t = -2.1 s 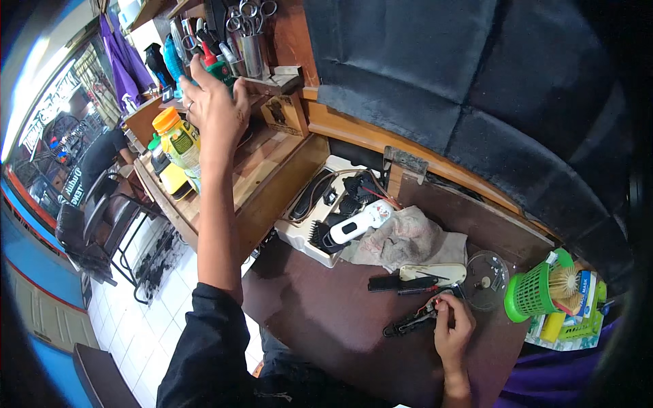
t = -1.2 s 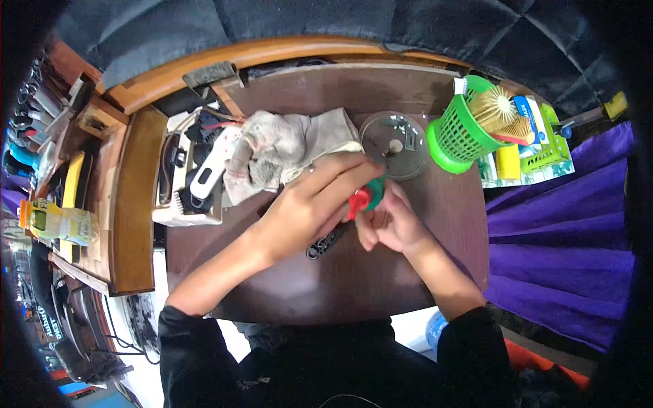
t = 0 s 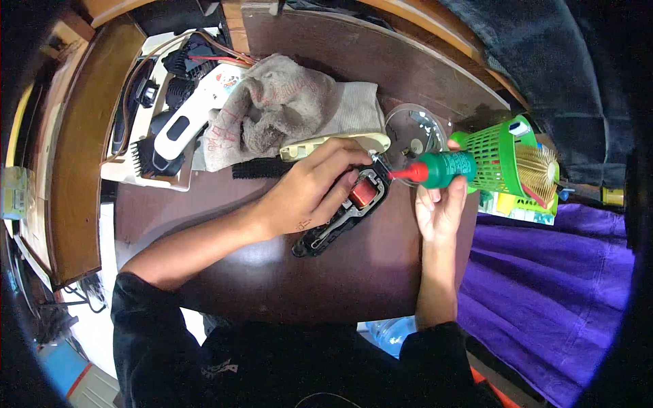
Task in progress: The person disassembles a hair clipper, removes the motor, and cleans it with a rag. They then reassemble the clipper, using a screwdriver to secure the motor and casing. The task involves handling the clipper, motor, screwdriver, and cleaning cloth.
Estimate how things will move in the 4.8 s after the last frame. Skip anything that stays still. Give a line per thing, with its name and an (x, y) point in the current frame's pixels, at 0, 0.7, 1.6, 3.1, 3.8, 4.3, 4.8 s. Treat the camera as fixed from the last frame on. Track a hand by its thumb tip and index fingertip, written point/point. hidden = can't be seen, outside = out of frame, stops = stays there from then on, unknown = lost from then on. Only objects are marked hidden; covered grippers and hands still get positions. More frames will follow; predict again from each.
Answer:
green oil bottle with red nozzle: (441, 169) (433, 174) (441, 165) (448, 165) (445, 158) (439, 150) (439, 151)
opened black hair clipper with copper coil: (347, 209) (347, 213) (350, 204) (335, 208) (341, 216) (334, 208) (335, 206)
left hand: (351, 176)/(367, 162) (357, 188)/(373, 173) (355, 193)/(366, 158) (334, 228)/(358, 172) (339, 233)/(364, 181) (334, 225)/(357, 173) (335, 223)/(358, 174)
right hand: (462, 177)/(452, 143) (422, 175)/(473, 155) (462, 165)/(428, 152) (471, 165)/(446, 151) (471, 164)/(444, 147) (467, 161)/(436, 139) (467, 161)/(438, 140)

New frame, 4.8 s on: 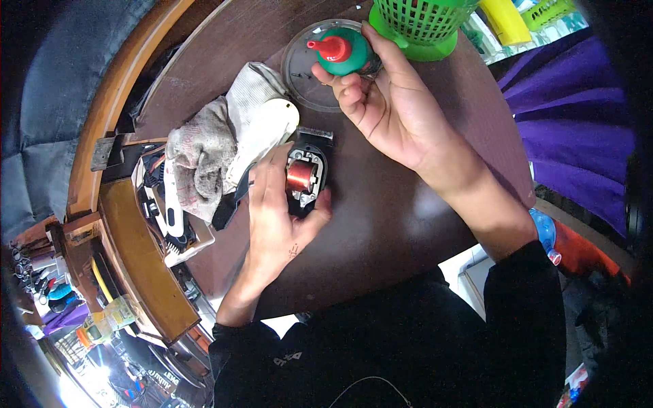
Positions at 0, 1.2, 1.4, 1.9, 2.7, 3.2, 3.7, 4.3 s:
green oil bottle with red nozzle: (342, 52) (323, 102) (284, 151) (201, 194) (47, 291) (54, 263) (57, 286) (57, 286)
plastic drink bottle with orange cap: (106, 322) (106, 322) (106, 322) (106, 322) (106, 322) (106, 322) (96, 314) (79, 298)
left hand: (318, 196)/(291, 146) (303, 189)/(257, 137) (292, 207)/(246, 141) (202, 216)/(184, 167) (41, 293)/(43, 284) (47, 257)/(49, 269) (66, 304)/(59, 331) (97, 275)/(75, 300)
right hand: (374, 31)/(330, 45) (350, 67)/(309, 96) (318, 108)/(273, 142) (244, 146)/(218, 180) (308, 124)/(301, 102) (306, 127)/(300, 105) (314, 119)/(308, 97) (312, 118)/(306, 96)

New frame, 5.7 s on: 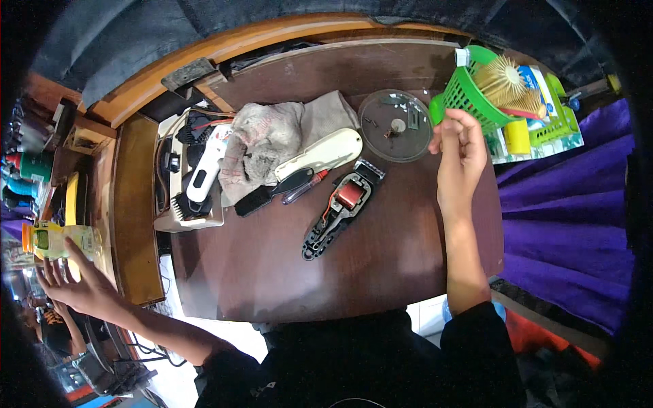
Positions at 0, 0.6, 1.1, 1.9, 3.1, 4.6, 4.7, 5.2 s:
gray cleaning rag: (260, 146) (245, 139) (116, 111) (292, 162) stops
screwdriver with clear purple handle and red collar: (305, 187) (305, 187) (305, 187) (313, 186) (430, 163) (377, 176) (381, 176) (381, 168)
left hand: (68, 238)/(41, 263) (213, 138)/(215, 114) (81, 147)/(65, 130) (298, 204)/(295, 193) (331, 247)/(333, 194) (332, 245)/(339, 197) unknown
right hand: (445, 124)/(447, 112) (418, 130)/(419, 120) (416, 131)/(417, 123) (357, 133)/(355, 126) (495, 144)/(447, 148) (384, 159)/(375, 140) (395, 152)/(387, 130) (382, 174)/(401, 125)

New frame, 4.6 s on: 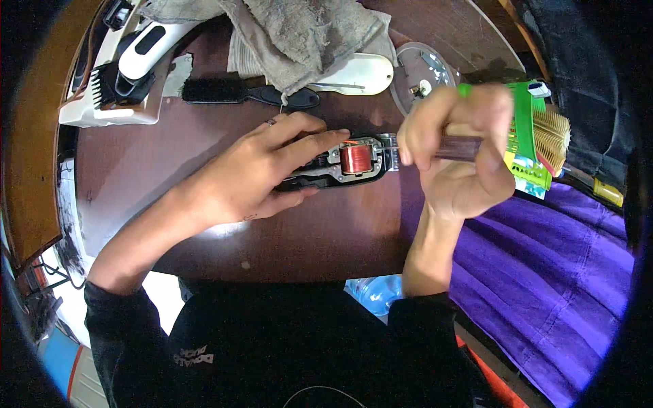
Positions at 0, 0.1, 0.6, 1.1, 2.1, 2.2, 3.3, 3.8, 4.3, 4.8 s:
screwdriver with clear purple handle and red collar: (449, 148) (448, 148) (443, 136) (440, 128) (443, 142) (444, 142) (446, 144) (449, 136) stops
right hand: (501, 149)/(469, 107) (507, 147)/(492, 110) (458, 149)/(498, 113) (417, 126)/(478, 96) (442, 144)/(506, 110) (438, 145)/(506, 112) (447, 143)/(507, 85) (448, 140)/(508, 112) (461, 133)/(522, 112) (456, 133)/(520, 117)

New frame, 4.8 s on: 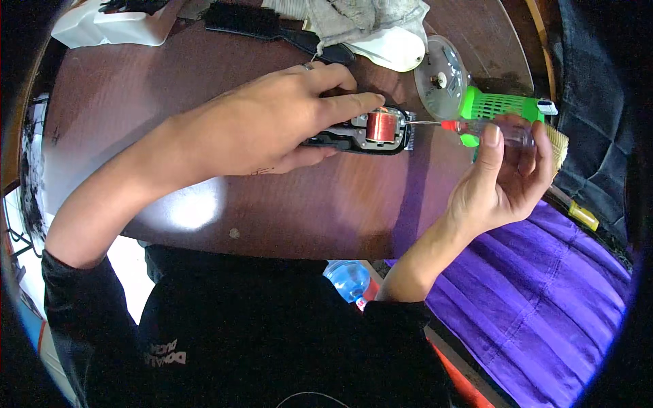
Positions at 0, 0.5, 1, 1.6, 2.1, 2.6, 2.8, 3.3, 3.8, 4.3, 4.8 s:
screwdriver with clear purple handle and red collar: (477, 130) (480, 124) (478, 118) (478, 130) (500, 157) (438, 138) (439, 132) (433, 129) (436, 127) (466, 112) (446, 123)
small metal screw: hidden hidden hidden hidden (400, 122) (402, 121) (402, 120) (405, 119) (409, 121) (446, 94) (436, 101)
left hand: (318, 146)/(380, 102) (317, 147)/(379, 100) (317, 148)/(381, 101) (318, 148)/(380, 101) (315, 148)/(378, 100) (315, 149)/(378, 102) (313, 149)/(378, 101) (314, 147)/(382, 99) (312, 147)/(382, 101) (310, 150)/(382, 100) (303, 153)/(362, 99)
right hand: (486, 124)/(541, 124) (488, 123)/(539, 122) (476, 119)/(538, 118) (478, 128)/(539, 122) (459, 130)/(495, 110) (408, 126)/(438, 97) (409, 126)/(438, 96) (415, 125)/(444, 111) (413, 127)/(446, 104) (448, 101)/(460, 96) (435, 109)/(449, 103)

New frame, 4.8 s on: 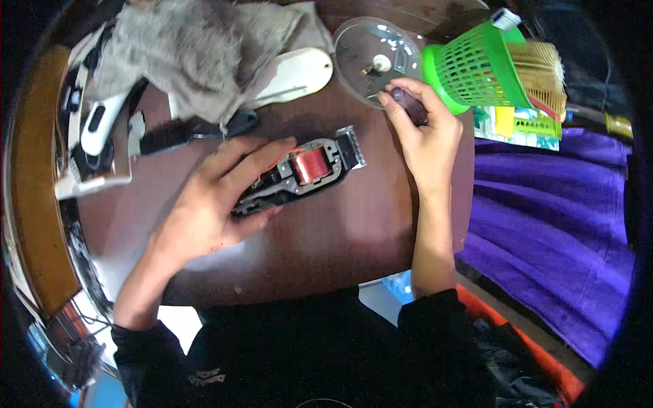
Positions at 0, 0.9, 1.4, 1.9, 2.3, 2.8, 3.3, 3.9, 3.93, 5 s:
screwdriver with clear purple handle and red collar: (409, 106) (463, 140) (400, 155) (379, 164) (323, 152) (283, 181) (316, 166) (280, 134) (275, 132) (288, 128)
left hand: (266, 209)/(285, 145) (268, 206)/(283, 137) (276, 206)/(289, 139) (280, 204)/(288, 140) (281, 206)/(289, 143) (283, 204)/(284, 147) (290, 207)/(290, 152) (282, 191)/(290, 154) stops
right hand: (390, 99)/(402, 84) (526, 133)/(479, 133) (468, 122)/(410, 161) (457, 126)/(388, 171) (377, 80)/(316, 113) (278, 129)/(251, 160) (355, 142)/(280, 148) (276, 118)/(273, 85) (274, 115)/(269, 79) (272, 161)/(275, 98)

